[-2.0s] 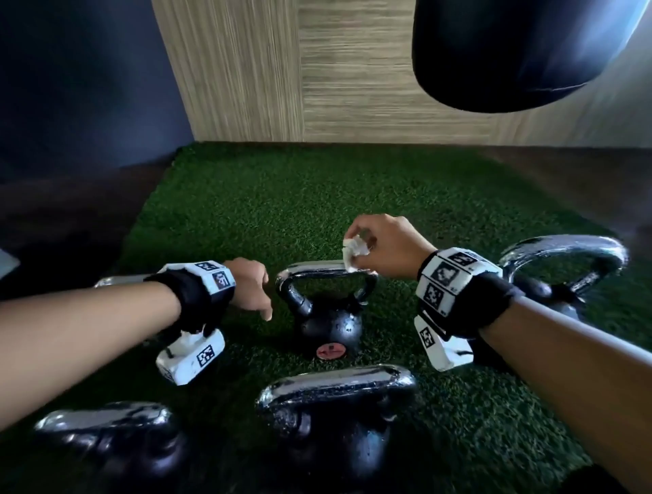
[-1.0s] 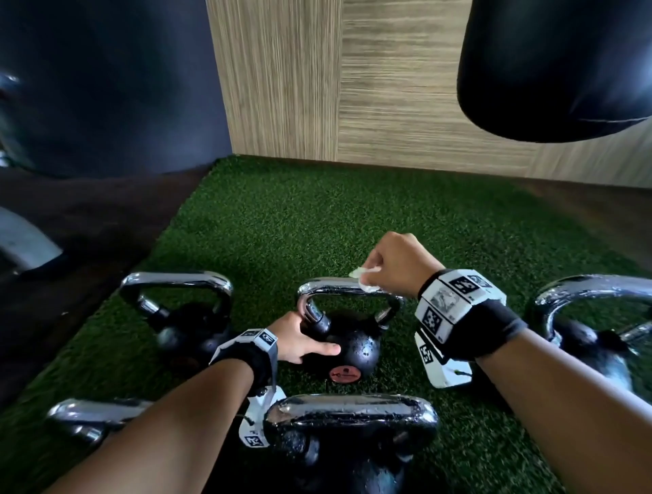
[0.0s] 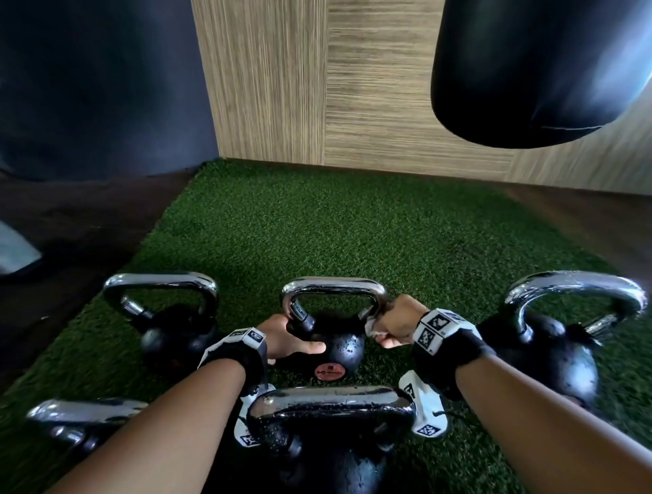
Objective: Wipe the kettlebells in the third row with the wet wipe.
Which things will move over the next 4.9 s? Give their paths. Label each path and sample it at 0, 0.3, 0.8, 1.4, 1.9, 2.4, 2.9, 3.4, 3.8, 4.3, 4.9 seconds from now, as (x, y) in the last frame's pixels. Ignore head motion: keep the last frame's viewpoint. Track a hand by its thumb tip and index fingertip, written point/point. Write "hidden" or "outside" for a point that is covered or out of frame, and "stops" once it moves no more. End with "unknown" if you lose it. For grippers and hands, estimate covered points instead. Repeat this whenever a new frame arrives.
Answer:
white wet wipe: (373, 327) (398, 290) (338, 234) (346, 278) (343, 282) (285, 292) (291, 322) (322, 283) (330, 271) (335, 255) (334, 283)
left hand: (327, 344)/(309, 332) (268, 319)/(282, 319) (328, 229)/(338, 233) (347, 276)/(347, 262) (322, 285)/(335, 279) (276, 300)/(290, 297) (296, 324)/(297, 328) (325, 288)/(316, 296) (326, 294)/(324, 295) (330, 272)/(333, 264) (332, 291)/(331, 283)
right hand: (381, 334)/(379, 325) (395, 296)/(400, 302) (331, 237)/(350, 219) (366, 342)/(365, 326) (348, 328)/(362, 308) (350, 327)/(367, 304) (351, 332)/(365, 311) (370, 355)/(362, 347) (345, 335)/(349, 313) stops

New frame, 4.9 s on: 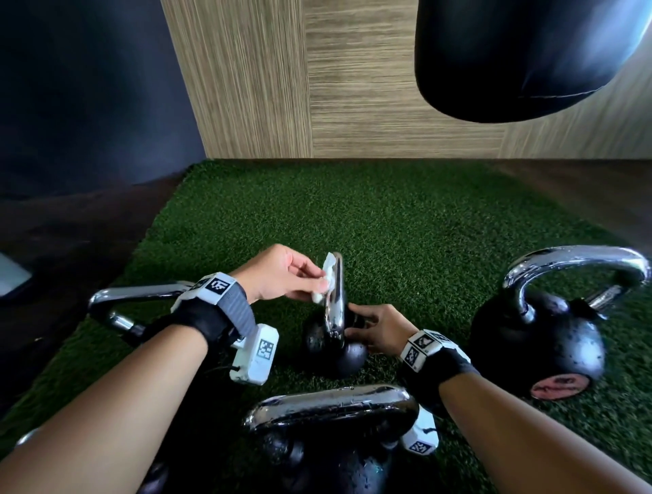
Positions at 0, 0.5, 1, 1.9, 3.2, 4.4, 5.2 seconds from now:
white wet wipe: (326, 278) (319, 313) (321, 347) (322, 240) (342, 265) (335, 320) (312, 325)
left hand: (324, 287)/(323, 279) (317, 331)/(317, 318) (327, 348)/(325, 340) (324, 223)/(305, 226) (341, 355)/(336, 322) (333, 351)/(336, 333) (333, 361)/(334, 337)
right hand: (344, 333)/(346, 307) (344, 332)/(347, 306) (347, 335)/(348, 309) (316, 240)/(318, 229) (342, 267)/(339, 254) (336, 330)/(330, 316) (334, 331)/(318, 325)

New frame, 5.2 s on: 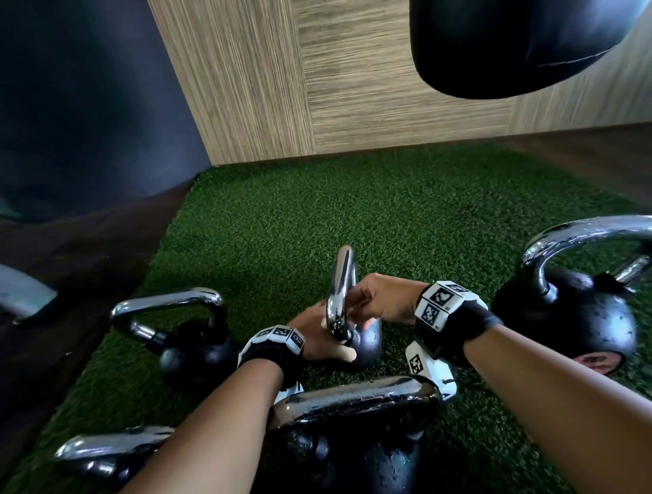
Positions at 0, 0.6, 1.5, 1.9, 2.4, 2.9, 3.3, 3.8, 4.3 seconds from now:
white wet wipe: (328, 322) (345, 302) (358, 262) (357, 262) (358, 264) (367, 273) (375, 286) (382, 284) (372, 370)
small black kettlebell with chrome handle: (349, 318) (350, 320) (351, 316) (349, 315) (345, 316) (342, 321) (337, 329) (310, 372) (310, 372)
left hand: (352, 356)/(351, 332) (351, 354)/(359, 291) (358, 357)/(354, 318) (356, 354)/(353, 312) (351, 353)/(348, 306) (315, 321)/(313, 293) (299, 293)/(319, 278) (245, 368)/(270, 302) (342, 447)/(327, 408)
right hand: (351, 326)/(334, 321) (347, 308)/(341, 299) (353, 268)/(365, 268) (356, 265)/(359, 270) (359, 263)/(359, 244) (368, 272)/(364, 266) (378, 283)/(379, 276) (387, 285)/(378, 261) (370, 375)/(352, 340)

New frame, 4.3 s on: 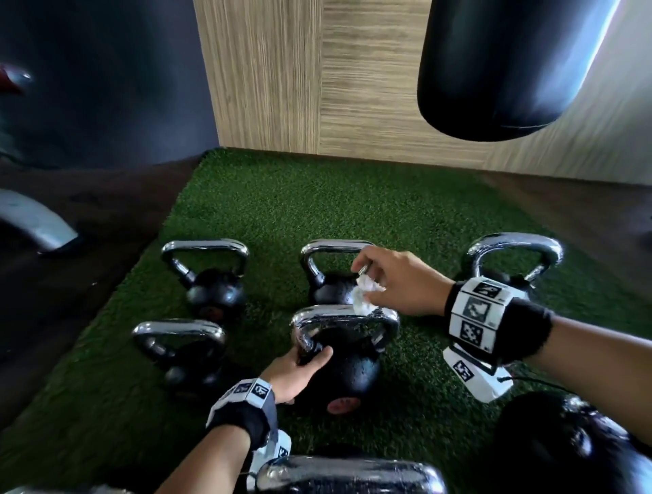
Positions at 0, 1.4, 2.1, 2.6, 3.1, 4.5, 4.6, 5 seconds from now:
white wet wipe: (365, 292) (399, 334) (382, 283) (344, 300) (362, 303) (295, 358) (298, 350) (336, 319)
left hand: (333, 350)/(320, 336) (329, 351)/(318, 327) (298, 288)/(300, 280) (351, 280)/(358, 275) (368, 314)/(369, 296) (306, 352)/(298, 343) (308, 344)/(300, 337) (341, 310)/(337, 304)
right hand: (363, 295)/(355, 274) (407, 334)/(399, 334) (387, 288)/(380, 274) (346, 287)/(354, 251) (367, 363)/(369, 345) (367, 373)/(375, 350) (378, 383)/(384, 364) (369, 402)/(356, 389)

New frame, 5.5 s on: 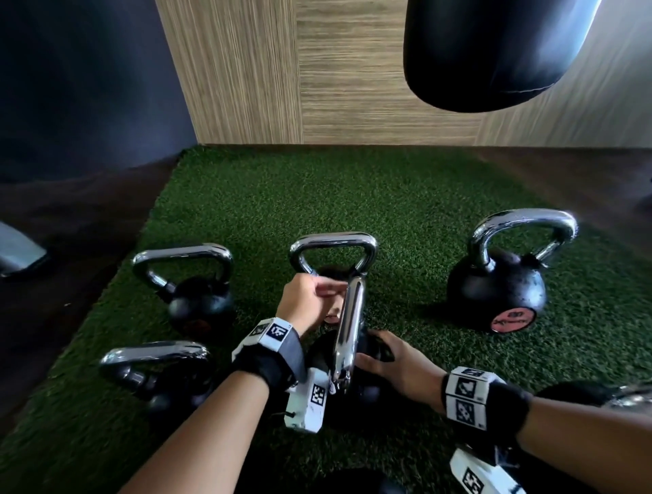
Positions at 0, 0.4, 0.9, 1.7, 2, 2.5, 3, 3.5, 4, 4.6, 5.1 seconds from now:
white wet wipe: (340, 295) (346, 282) (337, 323) (324, 397) (318, 348) (334, 269) (381, 300) (364, 304) (363, 281) (352, 309) (346, 343)
medium black kettlebell with chrome handle: (352, 359) (351, 359) (348, 357) (350, 362) (348, 356) (348, 356) (347, 356) (357, 356) (352, 345) (353, 339) (349, 335)
left hand: (338, 300)/(343, 291) (340, 284)/(347, 272) (337, 318)/(339, 308) (327, 395)/(330, 383) (315, 347)/(322, 331) (325, 273)/(331, 266) (325, 431)/(341, 338) (356, 420)/(361, 331) (357, 405)/(361, 338) (353, 388)/(359, 330) (354, 383)/(366, 337)
right hand: (351, 358)/(363, 335) (353, 356)/(365, 333) (353, 357)/(367, 334) (353, 356)/(368, 334) (375, 304)/(384, 284) (336, 288)/(340, 260) (377, 299)/(386, 302) (359, 313)/(367, 303) (368, 287)/(364, 272) (355, 314)/(354, 301) (342, 351)/(352, 339)

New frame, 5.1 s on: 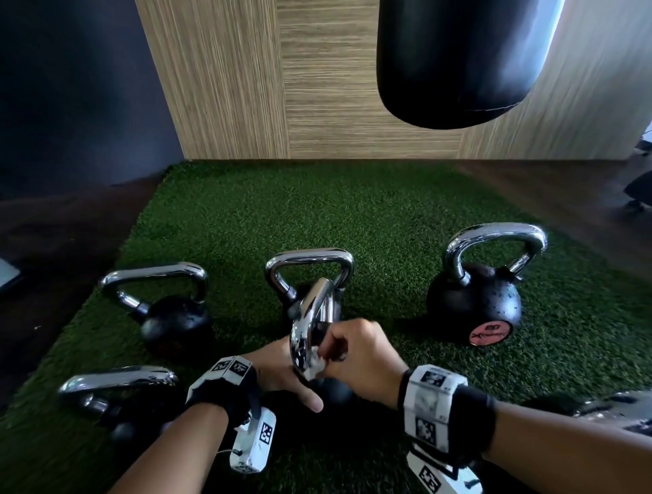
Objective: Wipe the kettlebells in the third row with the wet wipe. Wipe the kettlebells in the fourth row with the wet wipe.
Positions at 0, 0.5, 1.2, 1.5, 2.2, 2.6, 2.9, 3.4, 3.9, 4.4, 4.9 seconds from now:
white wet wipe: (316, 364) (318, 374) (318, 367) (327, 342) (338, 316) (341, 313) (335, 324) (337, 320) (360, 339) (372, 341) (303, 465)
medium black kettlebell with chrome handle: (322, 354) (321, 370) (322, 375) (324, 376) (324, 375) (325, 374) (324, 374) (323, 369) (316, 385) stops
left hand: (326, 404)/(340, 355) (323, 428)/(345, 375) (323, 437)/(350, 361) (320, 440)/(334, 353) (318, 442)/(333, 355) (319, 442)/(329, 350) (320, 446)/(334, 359) (319, 404)/(315, 336) (264, 357)/(311, 314) (258, 369)/(300, 302) (202, 455)/(235, 418)
right hand: (312, 372)/(321, 359) (320, 372)/(307, 369) (313, 377)/(310, 367) (313, 356)/(324, 337) (328, 319)/(347, 309) (337, 311)/(350, 304) (323, 318)/(342, 313) (334, 323)/(322, 315) (367, 344)/(371, 344) (375, 349)/(371, 337) outside/(283, 438)

